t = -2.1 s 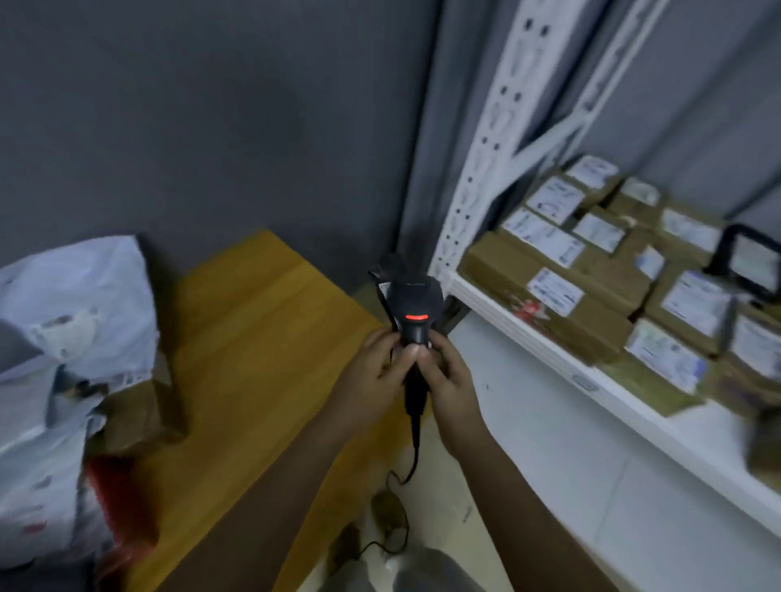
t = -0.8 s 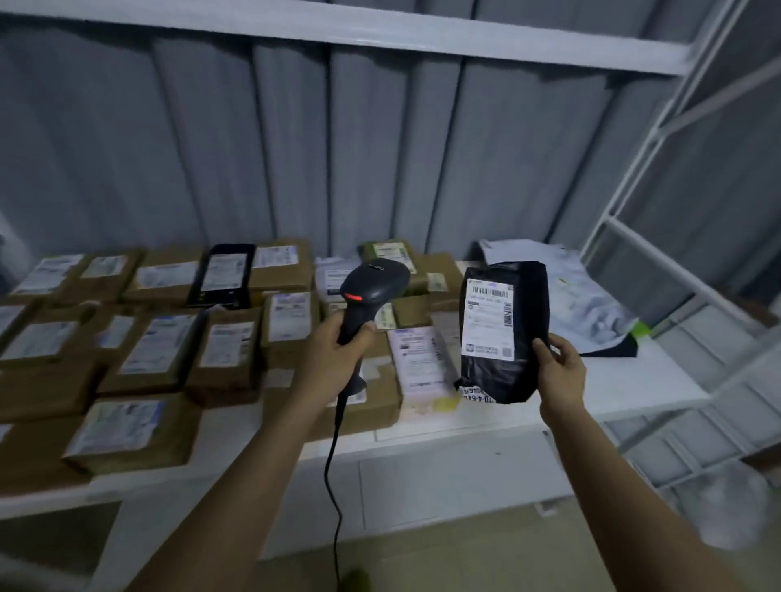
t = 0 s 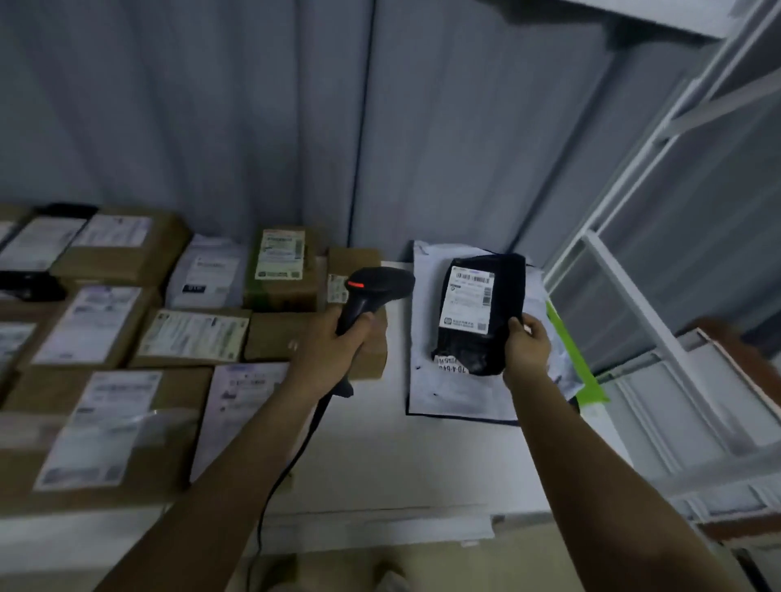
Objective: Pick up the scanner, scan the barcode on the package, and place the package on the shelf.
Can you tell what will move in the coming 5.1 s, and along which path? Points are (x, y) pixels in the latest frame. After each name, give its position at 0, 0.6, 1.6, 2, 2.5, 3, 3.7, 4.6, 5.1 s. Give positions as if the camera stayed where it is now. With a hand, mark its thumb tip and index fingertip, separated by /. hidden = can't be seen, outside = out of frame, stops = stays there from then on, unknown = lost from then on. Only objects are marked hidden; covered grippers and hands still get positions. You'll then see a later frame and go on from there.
black handheld barcode scanner: (366, 295) (311, 352) hidden hidden hidden hidden hidden hidden hidden
small black plastic parcel with white label: (480, 312) (471, 287) hidden hidden hidden hidden hidden hidden hidden
left hand: (367, 315)/(365, 330) (319, 371)/(324, 375) unknown
right hand: (514, 320)/(514, 314) (429, 309)/(429, 292) unknown

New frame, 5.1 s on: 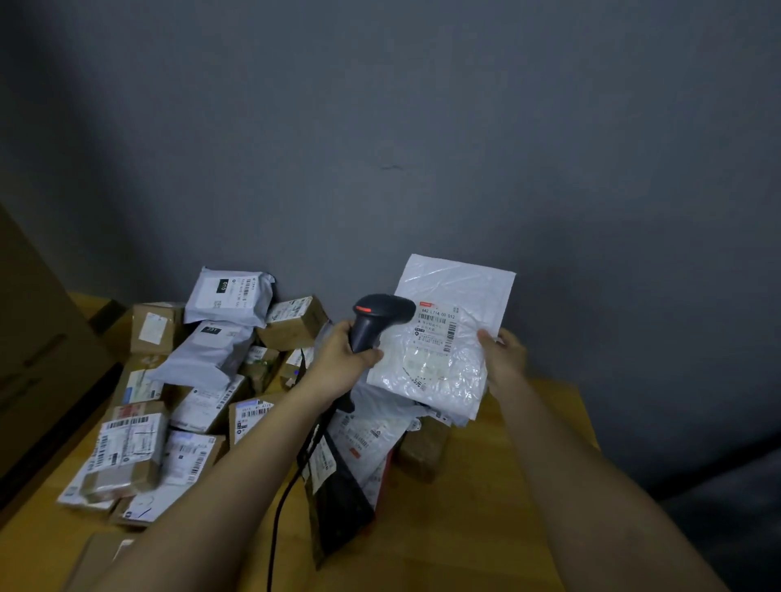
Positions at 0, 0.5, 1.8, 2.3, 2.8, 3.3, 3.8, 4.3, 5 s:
black handheld barcode scanner: (375, 319) (378, 329) outside hidden hidden hidden hidden hidden hidden
white bubble mailer: (442, 336) (448, 334) outside hidden hidden hidden hidden hidden hidden
left hand: (380, 351)/(370, 332) (382, 363)/(372, 341) outside unknown
right hand: (476, 332)/(481, 327) (478, 334)/(483, 330) outside unknown

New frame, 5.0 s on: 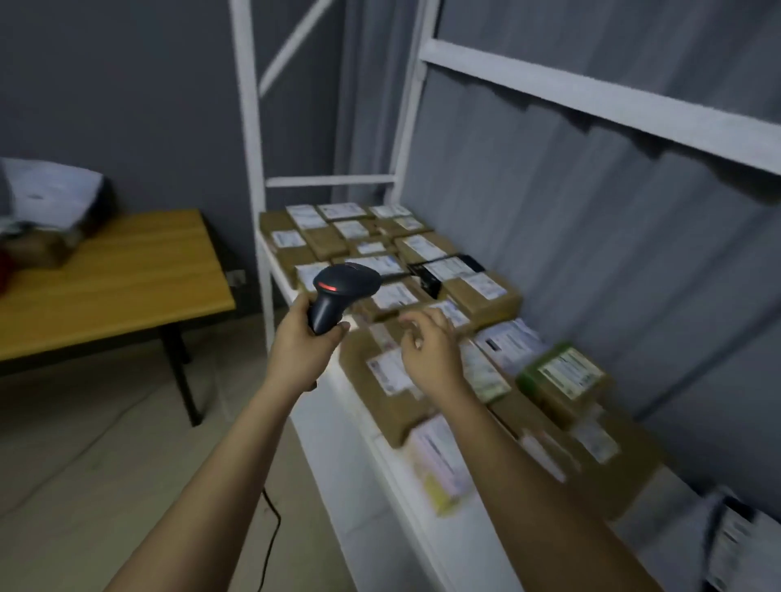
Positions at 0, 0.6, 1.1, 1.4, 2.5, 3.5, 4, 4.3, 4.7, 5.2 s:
black handheld barcode scanner: (338, 290) (42, 188) outside outside outside (47, 219) (91, 246) (98, 255) stops
flat black mailer with two white labels: hidden outside outside outside outside (118, 292) (121, 300) stops
left hand: (345, 319)/(330, 307) (60, 213)/(38, 204) outside outside outside (44, 228)/(44, 220) (80, 253)/(87, 246) (84, 263)/(92, 256) stops
right hand: (410, 334)/(398, 324) (153, 235)/(138, 235) (43, 209)/(29, 208) outside (2, 200)/outside (132, 270)/(155, 264) (123, 305)/(150, 288) stops

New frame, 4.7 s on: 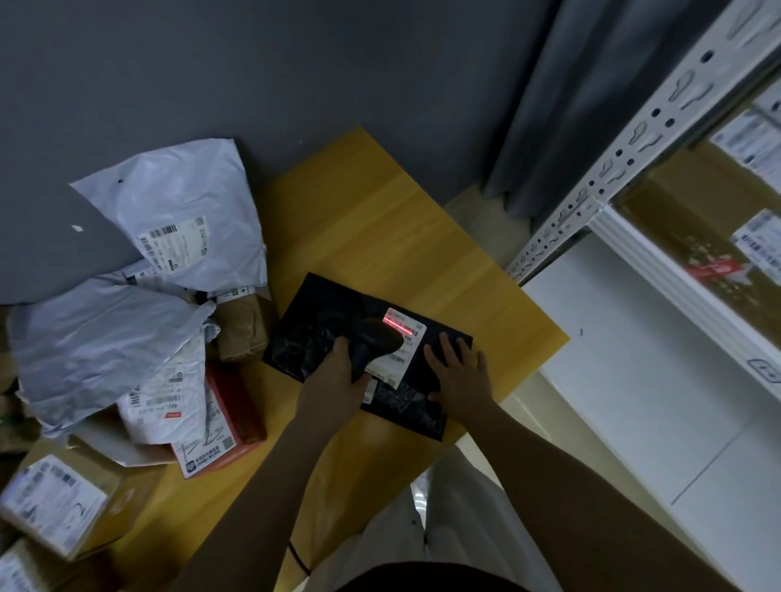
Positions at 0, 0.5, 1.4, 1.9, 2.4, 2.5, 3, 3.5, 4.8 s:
black handheld barcode scanner: (369, 342) (364, 338) (413, 311) outside hidden hidden hidden hidden hidden
flat black mailer with two white labels: (370, 356) (369, 356) (475, 355) outside hidden hidden hidden hidden hidden
left hand: (368, 371)/(355, 340) (367, 368)/(354, 339) (416, 341)/(406, 315) outside unknown
right hand: (428, 393)/(427, 341) (425, 390)/(428, 344) (528, 330)/(525, 326) outside unknown

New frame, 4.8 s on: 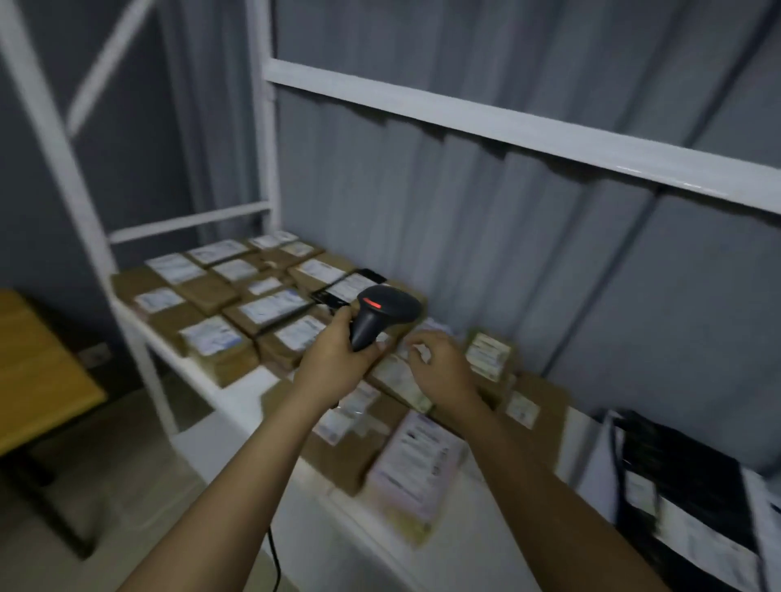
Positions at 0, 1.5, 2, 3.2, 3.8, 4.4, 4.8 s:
black handheld barcode scanner: (379, 311) outside outside outside outside outside outside
left hand: (382, 339)/(369, 319) outside outside outside outside outside outside
right hand: (412, 351)/(405, 353) outside outside outside outside outside outside

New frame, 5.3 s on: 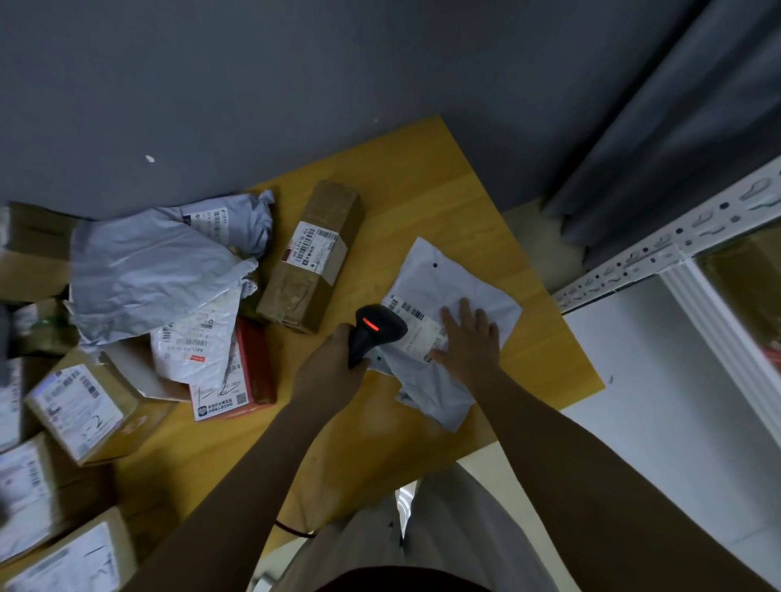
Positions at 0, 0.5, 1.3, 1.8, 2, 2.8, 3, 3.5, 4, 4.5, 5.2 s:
black handheld barcode scanner: (375, 328) (381, 331) (381, 312) (730, 437) outside hidden hidden hidden hidden hidden hidden
light gray poly mailer with white label: (442, 332) (443, 333) (439, 366) outside outside hidden hidden hidden hidden hidden hidden
left hand: (367, 356)/(357, 342) (373, 360)/(363, 345) (381, 345)/(369, 329) (692, 479)/(697, 435) outside unknown
right hand: (431, 347)/(445, 303) (431, 348)/(447, 304) (470, 309)/(464, 313) outside outside unknown

